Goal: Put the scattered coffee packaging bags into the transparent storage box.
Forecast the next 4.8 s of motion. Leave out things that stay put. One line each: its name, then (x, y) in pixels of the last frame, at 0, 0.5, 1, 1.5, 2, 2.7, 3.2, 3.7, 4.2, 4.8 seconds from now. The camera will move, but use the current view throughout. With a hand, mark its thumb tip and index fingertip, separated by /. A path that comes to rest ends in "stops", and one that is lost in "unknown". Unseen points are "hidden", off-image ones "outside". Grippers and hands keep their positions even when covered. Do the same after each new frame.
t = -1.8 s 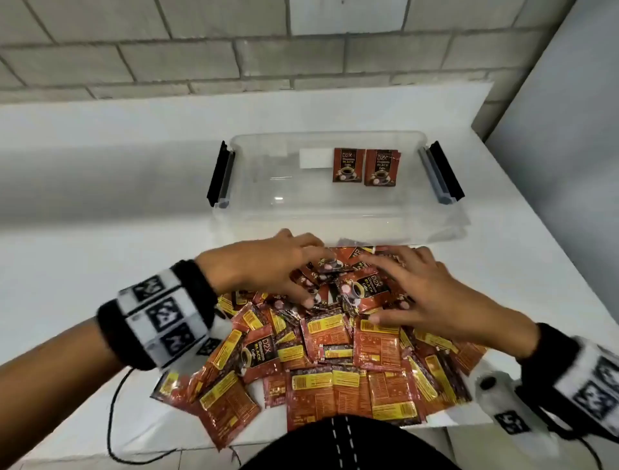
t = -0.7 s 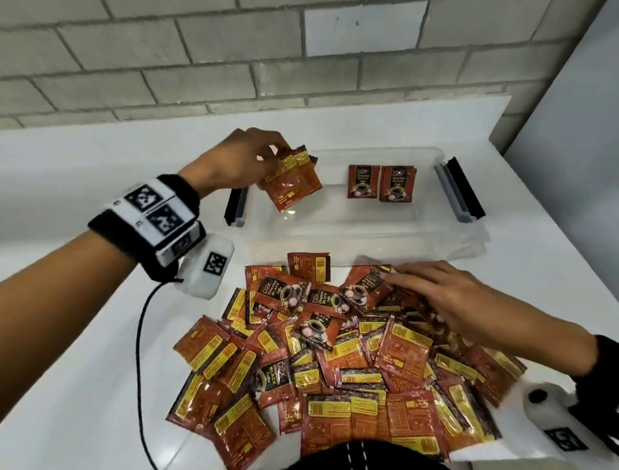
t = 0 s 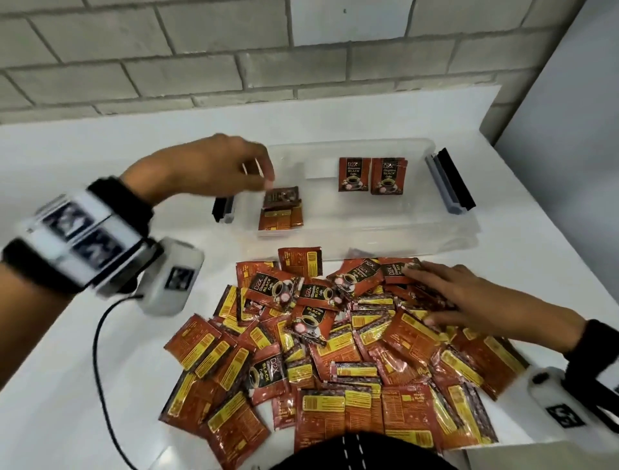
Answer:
bunch of red coffee sachets: (404, 277) (422, 263) (318, 165) (277, 213) (276, 222) hidden hidden hidden hidden hidden
bunch of red coffee sachets: (295, 298) (304, 298) (279, 286) (230, 280) (260, 191) (279, 215) (279, 215) (279, 215) (279, 215) hidden
bunch of red coffee sachets: hidden (429, 322) (429, 322) (429, 322) (429, 322) (429, 322) (420, 315) (430, 289) (395, 194) (275, 202)
fanned bunch of red coffee sachets: hidden hidden hidden hidden (263, 294) (263, 294) (263, 294) (266, 290) (246, 289) (180, 263)
left hand: (275, 185)/(280, 181) (300, 347)/(317, 298) (274, 274)/(286, 269) (216, 269)/(220, 285) (247, 183)/(238, 173) (280, 188)/(297, 183) (220, 342)/(202, 295) (286, 303)/(247, 264) (230, 277)/(228, 269) (165, 246)/(169, 238)
right hand: (420, 317)/(401, 264) (437, 266)/(416, 251) (339, 160)/(330, 162) (291, 215)/(287, 215) (342, 140)/(332, 151) (453, 349)/(456, 296) (417, 324)/(431, 274) (428, 292)/(428, 280) (404, 180)/(400, 166) (270, 205)/(272, 197)

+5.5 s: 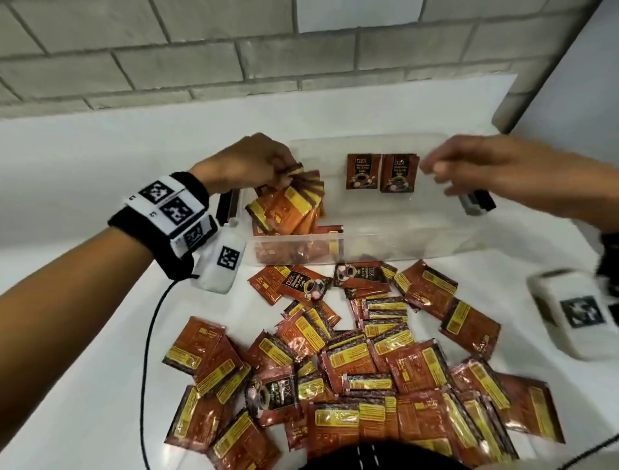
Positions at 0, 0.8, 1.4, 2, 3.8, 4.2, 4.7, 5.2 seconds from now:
fanned bunch of red coffee sachets: (288, 204) (291, 220) (291, 220) (291, 220) hidden hidden hidden hidden
bunch of red coffee sachets: (205, 366) (205, 366) (223, 381) (238, 373) (282, 147) (285, 169) (279, 171) (271, 169)
bunch of red coffee sachets: (484, 407) (485, 405) (456, 357) (438, 343) hidden (311, 190) (315, 196) (315, 196)
left hand: (289, 181)/(299, 174) (265, 315)/(279, 297) outside/(218, 339) (271, 426)/(239, 337) (277, 133)/(274, 134) (283, 167)/(272, 155) (279, 160)/(283, 150) (314, 352)/(326, 299)
right hand: (432, 169)/(417, 172) (502, 463)/(487, 340) (447, 416)/(467, 317) (414, 378)/(423, 304) unknown

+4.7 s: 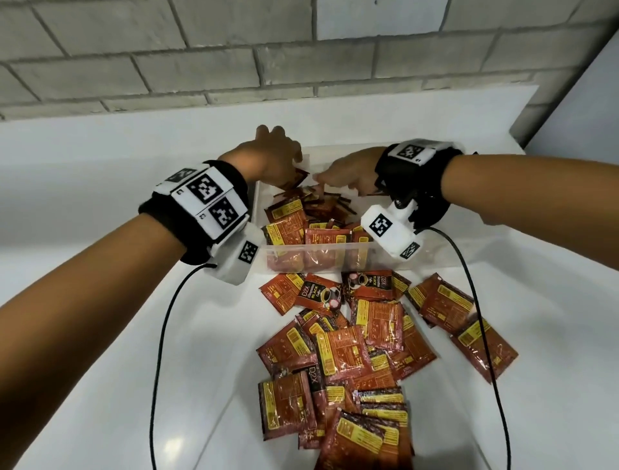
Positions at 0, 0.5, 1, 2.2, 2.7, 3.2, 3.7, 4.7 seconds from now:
bunch of red and black coffee sachets: hidden (302, 358) (309, 366) (288, 159) (293, 172) (300, 205) stops
bunch of red coffee sachets: hidden (382, 330) (380, 333) (353, 177) (331, 205) (344, 210) stops
bunch of red coffee sachets: hidden hidden hidden hidden hidden hidden (295, 317) (307, 341)
bunch of red coffee sachets: hidden hidden hidden hidden hidden hidden (445, 323) (416, 356)
left hand: (296, 169)/(299, 158) (329, 369)/(341, 312) (311, 416)/(361, 356) (281, 134)/(279, 136) (296, 150)/(295, 158) (285, 176)/(283, 186) (246, 274)/(234, 268) (338, 360)/(316, 299)
right hand: (317, 185)/(322, 200) (435, 269)/(426, 272) (411, 402)/(366, 331) (363, 168)/(357, 176) (319, 196)/(324, 204) (340, 201)/(327, 201) (463, 279)/(441, 273) (382, 331)/(363, 296)

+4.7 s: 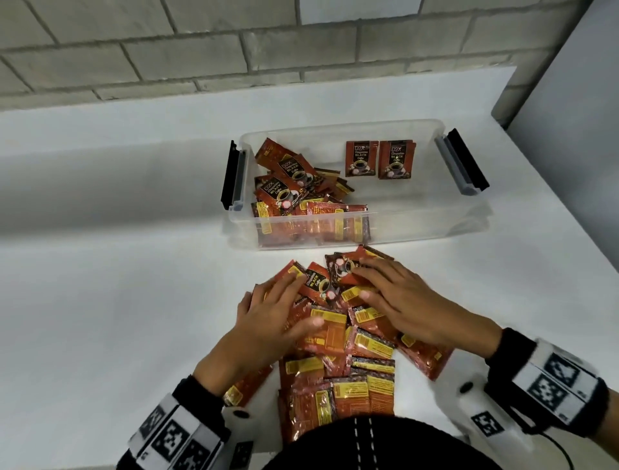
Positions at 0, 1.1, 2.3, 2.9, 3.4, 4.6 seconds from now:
bunch of red coffee sachets: (295, 305) (300, 305) (321, 276) (290, 244) (287, 163) (283, 183)
bunch of red coffee sachets: (397, 315) (404, 316) (399, 308) (415, 284) (360, 162) (307, 202)
left hand: (323, 318)/(305, 270) (336, 403)/(318, 299) (317, 299)/(306, 268) (284, 256)/(294, 225) (280, 180)/(295, 150) (308, 282)/(344, 260)
right hand: (365, 293)/(349, 266) (371, 416)/(339, 320) (389, 322)/(406, 285) (420, 273)/(405, 254) (368, 152)/(363, 135) (384, 269)/(361, 253)

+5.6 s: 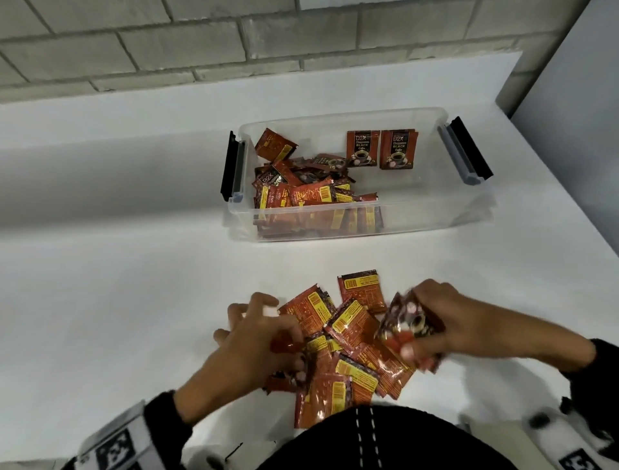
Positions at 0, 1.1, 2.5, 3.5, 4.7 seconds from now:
bunch of red coffee sachets: (287, 357) (292, 219) (284, 176) (284, 176) hidden
bunch of red and black coffee sachets: (410, 329) (418, 313) (329, 169) (329, 169) hidden
handful of red coffee sachets: (337, 388) (337, 388) (348, 351) (376, 375) (315, 150)
left hand: (306, 359)/(302, 344) (295, 214)/(303, 195) (343, 389)/(342, 301) (361, 387)/(353, 363) (320, 168)/(306, 132)
right hand: (396, 354)/(403, 321) (405, 345)/(395, 309) (300, 144)/(317, 126) (380, 392)/(371, 347) (304, 154)/(311, 160)

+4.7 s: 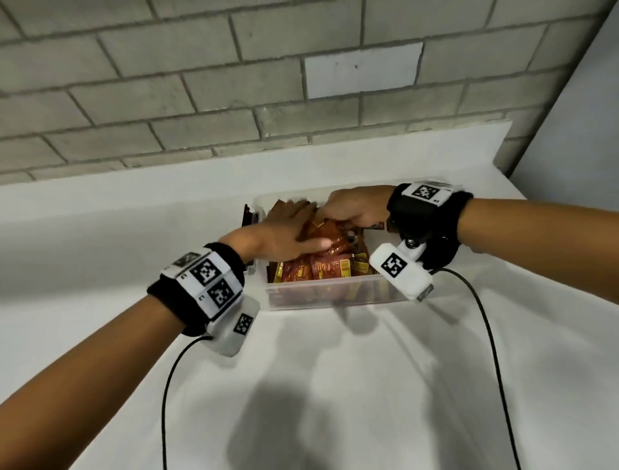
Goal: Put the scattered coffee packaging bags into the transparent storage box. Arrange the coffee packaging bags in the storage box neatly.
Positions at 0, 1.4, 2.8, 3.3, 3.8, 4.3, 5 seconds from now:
handful of red coffee sachets: (327, 235) (314, 236) (312, 244) (315, 243) (317, 241) (315, 240) (321, 238)
left hand: (330, 241)/(316, 205) (321, 256)/(313, 216) (319, 263)/(315, 231) (318, 259)/(312, 224) (320, 254)/(310, 228) (318, 251)/(306, 222) (315, 256)/(321, 208)
right hand: (315, 227)/(321, 232) (306, 201)/(311, 237) (368, 282)/(370, 295) (356, 261)/(347, 265) (355, 258)/(344, 264) (339, 249)/(333, 242) (349, 241)/(339, 238)

